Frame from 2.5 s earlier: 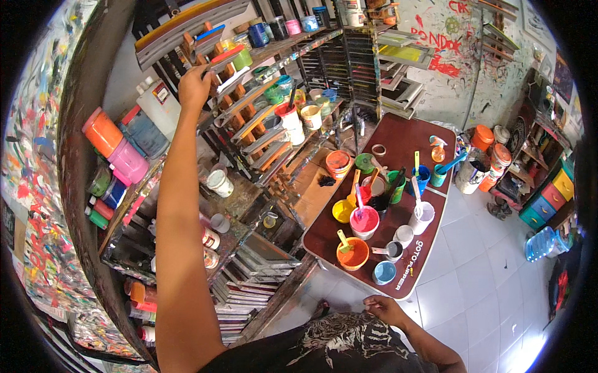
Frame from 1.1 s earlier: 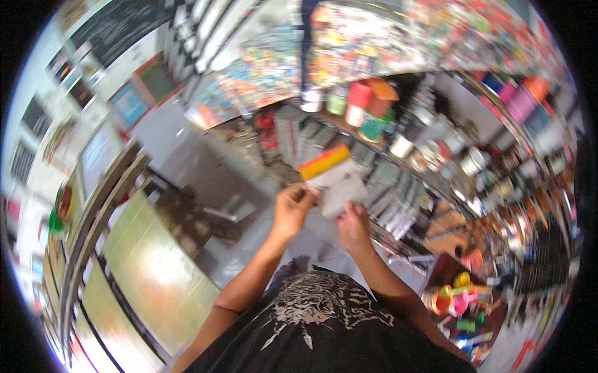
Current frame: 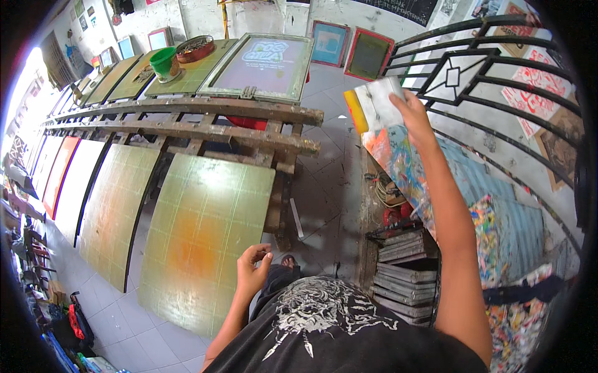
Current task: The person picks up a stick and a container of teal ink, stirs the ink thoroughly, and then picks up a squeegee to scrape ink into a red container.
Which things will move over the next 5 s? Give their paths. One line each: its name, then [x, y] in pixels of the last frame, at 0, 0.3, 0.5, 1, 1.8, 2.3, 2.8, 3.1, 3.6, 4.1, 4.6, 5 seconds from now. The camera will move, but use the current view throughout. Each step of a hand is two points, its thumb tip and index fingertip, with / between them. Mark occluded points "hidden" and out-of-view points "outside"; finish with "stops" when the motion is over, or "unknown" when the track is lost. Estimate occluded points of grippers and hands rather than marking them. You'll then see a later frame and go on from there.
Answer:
metal-handled squeegee with yellow blade: [376, 104] [326, 43] [303, 37] [288, 51] [282, 51] [220, 136] [244, 363] outside outside outside hidden hidden
left hand: [268, 255]/[267, 248] [255, 220]/[253, 217] [266, 197]/[264, 195] [295, 163]/[294, 165] [291, 168]/[288, 169] [243, 232]/[221, 232] [262, 365]/[248, 363] outside outside outside outside unknown
right hand: [391, 96]/[388, 93] [330, 32]/[331, 32] [305, 27]/[304, 28] [287, 41]/[286, 44] [284, 38]/[282, 44] [223, 148]/[226, 167] [258, 365]/[276, 371] outside outside outside outside unknown

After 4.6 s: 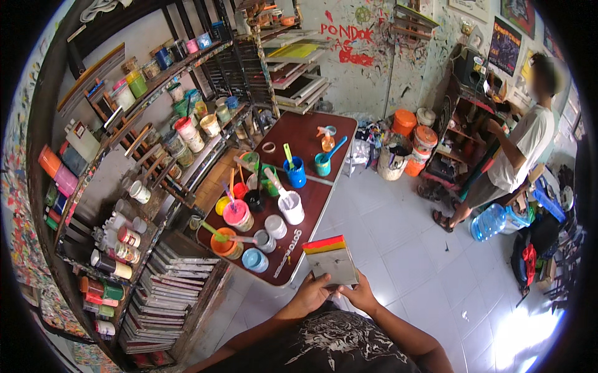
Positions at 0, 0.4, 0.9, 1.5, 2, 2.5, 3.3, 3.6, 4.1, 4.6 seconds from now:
metal-handled squeegee with yellow blade: [330, 261] [360, 185] [339, 123] [300, 23] [277, 20] [274, 19] [330, 115] [329, 144] [339, 143] [326, 135]
left hand: [328, 276]/[334, 266] [358, 197]/[360, 191] [349, 131]/[342, 129] [338, 148]/[336, 151] [347, 127]/[341, 132] [349, 127]/[344, 131] [352, 116]/[342, 119] [354, 145]/[345, 145] [359, 148]/[353, 147] [349, 144]/[339, 146]
right hand: [336, 288]/[339, 265] [365, 199]/[362, 194] [356, 127]/[348, 128] [311, 25]/[306, 27] [286, 21]/[282, 24] [283, 19]/[279, 22] [339, 109]/[329, 115] [346, 147]/[333, 150] [353, 143]/[348, 147] [337, 133]/[330, 138]

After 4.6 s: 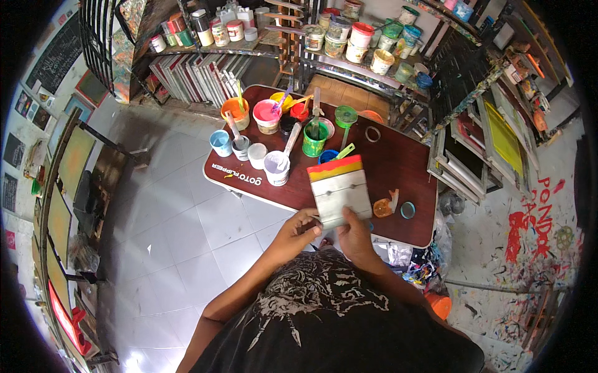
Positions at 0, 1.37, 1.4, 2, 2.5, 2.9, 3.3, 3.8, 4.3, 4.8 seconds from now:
metal-handled squeegee with yellow blade: [339, 191] [365, 100] [367, 98] [283, 126] [217, 163] [210, 192] [213, 210] [220, 216] [222, 211] [227, 203]
left hand: [318, 227]/[322, 213] [245, 176]/[247, 177] [246, 173]/[247, 175] [279, 133]/[285, 132] [215, 172]/[220, 171] [209, 199]/[214, 203] [212, 216]/[214, 217] [220, 222]/[218, 224] [222, 216]/[221, 218] [226, 209]/[227, 213]
right hand: [346, 209]/[343, 200] [365, 109]/[369, 106] [367, 107]/[371, 104] [295, 139]/[289, 131] [336, 79]/[340, 75] [334, 118]/[336, 111] [317, 130]/[315, 114] [304, 132]/[305, 113] [305, 130]/[308, 115] [308, 122]/[311, 110]

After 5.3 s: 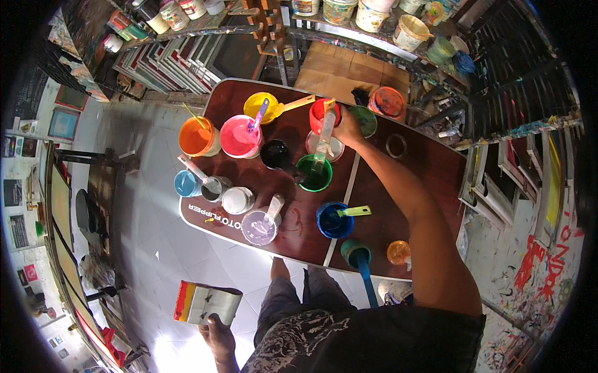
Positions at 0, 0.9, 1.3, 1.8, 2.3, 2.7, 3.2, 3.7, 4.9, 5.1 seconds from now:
metal-handled squeegee with yellow blade: [207, 304] [201, 296] [177, 291] [166, 311] [178, 305] [190, 294] [184, 291] [185, 292] [192, 293] [192, 295]
red ink jar: [324, 115] [430, 202] [298, 301] [301, 252] [302, 247] stops
orange-brown stirring stick with red ink: [329, 105] [508, 237] [342, 322] [308, 256] [312, 250] [312, 262] [306, 268] [315, 277] [314, 281] [314, 286]
left hand: [209, 317]/[208, 308] [203, 312]/[209, 307] [177, 303]/[183, 298] [166, 322]/[170, 318] [179, 319]/[184, 312] [189, 307]/[193, 298] [184, 303]/[188, 295] [185, 304]/[190, 297] [190, 305]/[195, 298] [190, 305]/[194, 298]
right hand: [321, 130]/[332, 108] [419, 209]/[440, 176] [300, 298]/[318, 277] [296, 255]/[315, 241] [303, 258]/[330, 243] [301, 261]/[314, 258] [309, 259]/[318, 264] [325, 277]/[329, 275] [320, 301]/[324, 294] [321, 306]/[325, 299]

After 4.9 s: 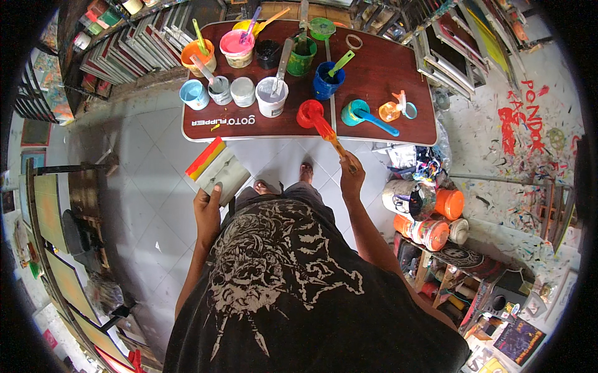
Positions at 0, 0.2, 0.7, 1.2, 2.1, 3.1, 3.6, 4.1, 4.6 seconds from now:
metal-handled squeegee with yellow blade: [218, 171] [219, 170] [220, 168] [227, 171] [252, 163] [351, 144] [373, 142] [388, 120] [394, 84]
red ink jar: [310, 114] [310, 114] [310, 114] [310, 114] [310, 114] [310, 114] [311, 113] [336, 110] [337, 73]
orange-brown stirring stick with red ink: [332, 138] [333, 138] [326, 129] [316, 110] [312, 102] [312, 102] [313, 102] [329, 74] [335, 5]
left hand: [218, 187]/[221, 182] [218, 184]/[221, 178] [219, 183]/[223, 177] [226, 185]/[229, 180] [251, 180]/[254, 171] [305, 140]/[290, 120] [315, 127]/[303, 107] [347, 130]/[329, 107] [353, 97]/[320, 72]
right hand: [344, 159]/[344, 155] [347, 159]/[348, 154] [337, 151]/[335, 140] [321, 113]/[316, 110] [331, 131]/[339, 109] [350, 156]/[353, 152] [372, 156]/[375, 153] [387, 136]/[392, 128] [394, 104]/[402, 88]

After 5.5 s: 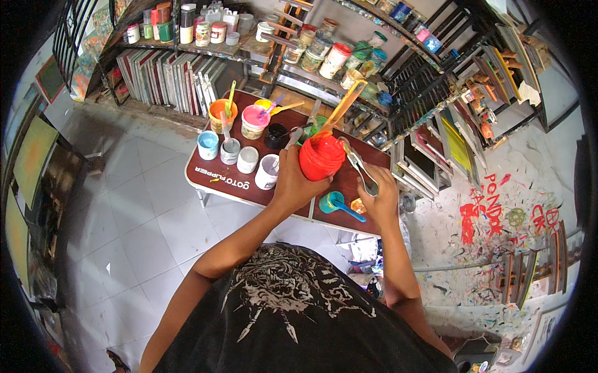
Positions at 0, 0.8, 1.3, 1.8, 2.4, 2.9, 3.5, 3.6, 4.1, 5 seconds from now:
metal-handled squeegee with yellow blade: [360, 168] [369, 166] [360, 172] [377, 165] [374, 155] [377, 141] [372, 147] [369, 145] [362, 170] [383, 148]
red ink jar: [321, 157] [316, 153] [318, 152] [312, 152] [322, 159] [319, 159] [316, 158] [316, 157] [305, 153] [310, 155]
orange-brown stirring stick with red ink: [343, 106] [332, 106] [339, 104] [330, 104] [349, 113] [336, 109] [332, 108] [331, 108] [315, 105] [319, 103]
left hand: [329, 176]/[306, 150] [323, 173]/[300, 148] [324, 173]/[302, 145] [320, 172]/[298, 148] [329, 177]/[305, 152] [326, 178]/[302, 154] [325, 180]/[299, 151] [325, 179]/[299, 151] [315, 174]/[289, 152] [319, 176]/[296, 156]
right hand: [361, 182]/[366, 166] [369, 183]/[377, 176] [358, 184]/[365, 171] [388, 165]/[392, 155] [386, 145]/[386, 135] [390, 134]/[394, 125] [384, 138]/[385, 131] [381, 136]/[384, 129] [372, 158]/[378, 147] [391, 146]/[397, 136]

